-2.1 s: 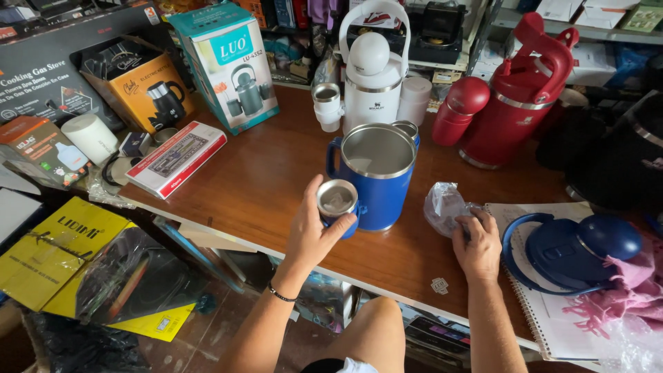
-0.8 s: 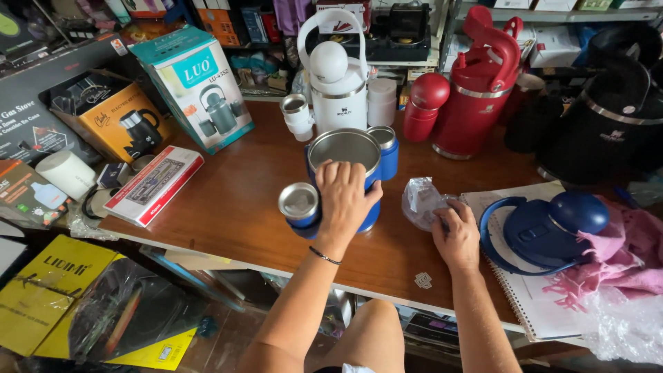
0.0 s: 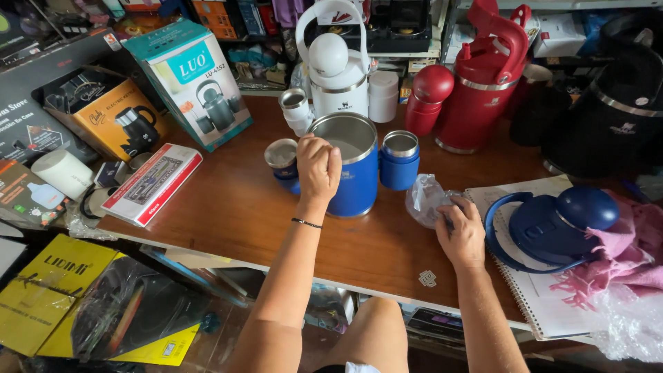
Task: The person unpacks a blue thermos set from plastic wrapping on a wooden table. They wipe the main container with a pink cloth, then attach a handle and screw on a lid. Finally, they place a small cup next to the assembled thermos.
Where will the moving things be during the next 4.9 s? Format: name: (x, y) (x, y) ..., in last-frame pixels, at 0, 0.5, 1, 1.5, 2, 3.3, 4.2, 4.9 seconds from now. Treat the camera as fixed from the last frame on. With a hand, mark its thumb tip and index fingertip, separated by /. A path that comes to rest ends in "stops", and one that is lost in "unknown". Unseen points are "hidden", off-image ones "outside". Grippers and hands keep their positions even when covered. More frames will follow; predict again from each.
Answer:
large blue thermos jug: (346, 166) (334, 161) stops
blue cylindrical cup with steel rim: (399, 160) (388, 151) stops
small blue flip lid: (439, 210) (441, 209) (447, 209) (437, 202) (441, 199) (441, 206) (433, 205) (428, 203)
clear plastic bag: (428, 200) (429, 198) (444, 206) (431, 201) (437, 202) (433, 217) (425, 219) (422, 217)
left hand: (337, 149)/(332, 161) (354, 151)/(351, 149) (441, 219)/(442, 198) (421, 194)/(427, 195) (432, 199)/(427, 190) (425, 191)/(429, 202) (420, 189)/(432, 200) (414, 188)/(413, 205)
right hand: (442, 214)/(440, 209) (434, 215)/(440, 206) (459, 207)/(451, 201) (432, 212)/(446, 184) (431, 211)/(449, 187) (465, 208)/(460, 214) (439, 216)/(443, 215) (428, 221)/(433, 204)

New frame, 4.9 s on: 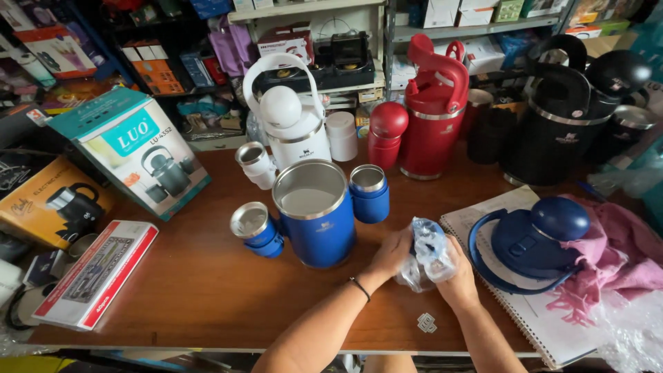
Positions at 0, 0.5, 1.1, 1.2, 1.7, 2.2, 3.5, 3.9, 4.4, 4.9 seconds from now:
small blue flip lid: (427, 239) (421, 233) (434, 236) (439, 238) (484, 239) (459, 241) (406, 184) (384, 184) (436, 214) (444, 239)
clear plastic bag: (425, 255) (421, 248) (430, 252) (433, 253) (438, 249) (429, 276) (431, 270) (428, 262) (436, 285) (429, 291)
left hand: (410, 227)/(413, 244) (401, 225)/(415, 228) (414, 228)/(405, 248) (417, 228)/(410, 247) (415, 239)/(397, 244) (443, 262)/(438, 246) (433, 236)/(430, 229) (426, 231)/(410, 217) (436, 262)/(443, 254) (434, 231)/(432, 231)
right hand: (431, 258)/(432, 239) (428, 252)/(436, 227) (444, 251)/(459, 230) (453, 249)/(467, 231) (494, 250)/(510, 232) (475, 251)/(485, 228) (408, 211)/(400, 162) (393, 205)/(367, 163) (424, 241)/(443, 187) (431, 257)/(451, 214)

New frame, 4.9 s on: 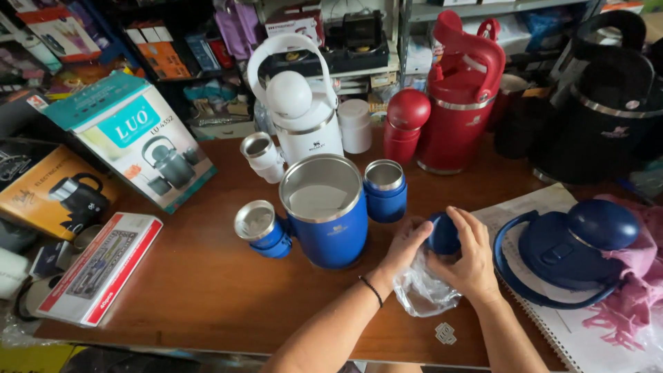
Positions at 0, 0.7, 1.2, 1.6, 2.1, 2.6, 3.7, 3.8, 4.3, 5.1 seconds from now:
small blue flip lid: (443, 233) (439, 233) (435, 223) (442, 225) (440, 220) (434, 211) (441, 219) (441, 219) (436, 217) (435, 226)
clear plastic bag: (425, 287) (428, 293) (418, 300) (414, 328) stops
left hand: (433, 224)/(432, 224) (440, 228)/(439, 218) (435, 225)/(434, 221) (428, 223)/(430, 230) (427, 219)/(427, 229) (426, 219)/(424, 225) (437, 238)/(430, 235) (437, 238)/(429, 235) (430, 232)/(425, 233) (414, 217)/(419, 230)
right hand: (429, 252)/(450, 208) (429, 249)/(452, 207) (439, 241)/(458, 206) (446, 241)/(452, 207) (446, 230)/(453, 207) (482, 233)/(471, 230) (527, 238)/(489, 231) (527, 237)/(489, 232) (527, 237)/(490, 230) (453, 233)/(462, 215)

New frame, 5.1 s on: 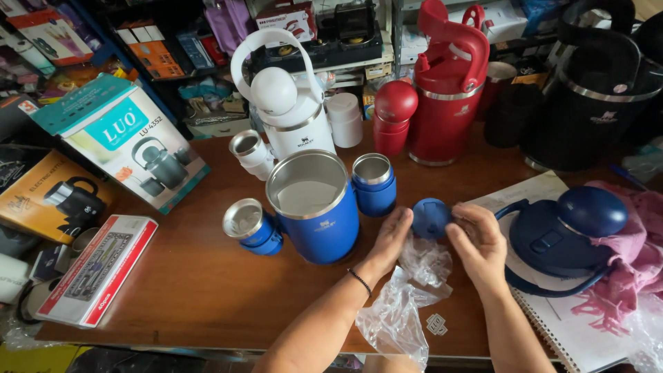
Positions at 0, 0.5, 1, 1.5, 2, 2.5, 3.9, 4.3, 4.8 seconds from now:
left hand: (411, 211)/(416, 223) (436, 224)/(431, 218) (441, 232)/(433, 220) (441, 236)/(432, 223) (442, 233)/(434, 219) (441, 231)/(431, 222) (433, 230)/(434, 207) (410, 217)/(419, 213) (412, 214)/(418, 225)
right hand: (448, 226)/(457, 207) (440, 229)/(454, 201) (437, 236)/(457, 199) (437, 237)/(454, 201) (438, 235)/(454, 199) (437, 236)/(454, 198) (445, 238)/(444, 203) (459, 227)/(455, 198) (432, 238)/(436, 212)

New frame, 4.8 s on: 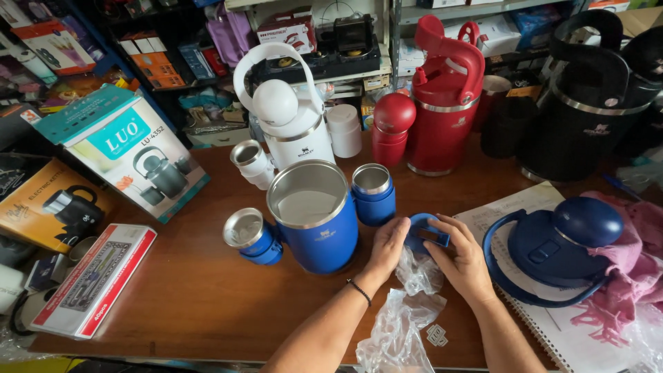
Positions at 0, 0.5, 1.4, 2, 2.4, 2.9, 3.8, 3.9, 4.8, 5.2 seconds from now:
small blue flip lid: (426, 232) (452, 222) (384, 174) (371, 177) (370, 180) (369, 181) (369, 185) (369, 189) (369, 184) (373, 180)
small clear plastic wrapper: (420, 273) (420, 273) (402, 281) (403, 281) (411, 261) (379, 250) (380, 252) (382, 253) (373, 254) (373, 253)
left hand: (406, 221)/(412, 232) (414, 226)/(410, 240) (429, 241)/(423, 241) (433, 239)/(428, 236) (429, 227)/(425, 225) (364, 211)/(403, 210) (365, 209)/(408, 209) (363, 207)/(406, 207) (366, 207)/(388, 207) (361, 203)/(390, 201)
right hand: (425, 245)/(429, 219) (460, 229)/(466, 222) (392, 178)/(391, 153) (370, 196)/(359, 150) (377, 209)/(355, 165) (380, 209)/(354, 170) (370, 211)/(357, 174) (373, 207)/(357, 178) (367, 208)/(356, 173) (354, 200)/(384, 170)

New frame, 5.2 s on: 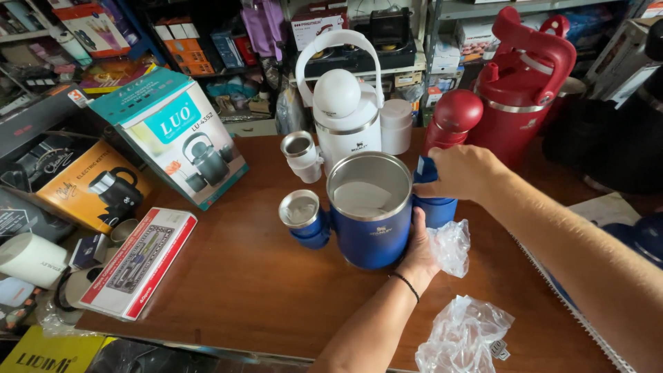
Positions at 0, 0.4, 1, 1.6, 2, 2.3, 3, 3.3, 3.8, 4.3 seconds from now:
left hand: (415, 197)/(440, 197) (418, 198)/(438, 193) (424, 194)/(431, 189) (418, 191)/(438, 188) (402, 189)/(433, 182) (410, 198)/(443, 193) (410, 204)/(450, 200) (411, 201)/(450, 197) (417, 194)/(447, 191) (432, 201)/(453, 199)
right hand: (410, 193)/(439, 165) (419, 201)/(418, 158) (410, 190)/(422, 156) (410, 184)/(422, 147) (411, 193)/(415, 165) (424, 196)/(415, 147) (436, 200)/(416, 165) (438, 200)/(421, 162) (422, 199)/(432, 147) (427, 212)/(449, 139)

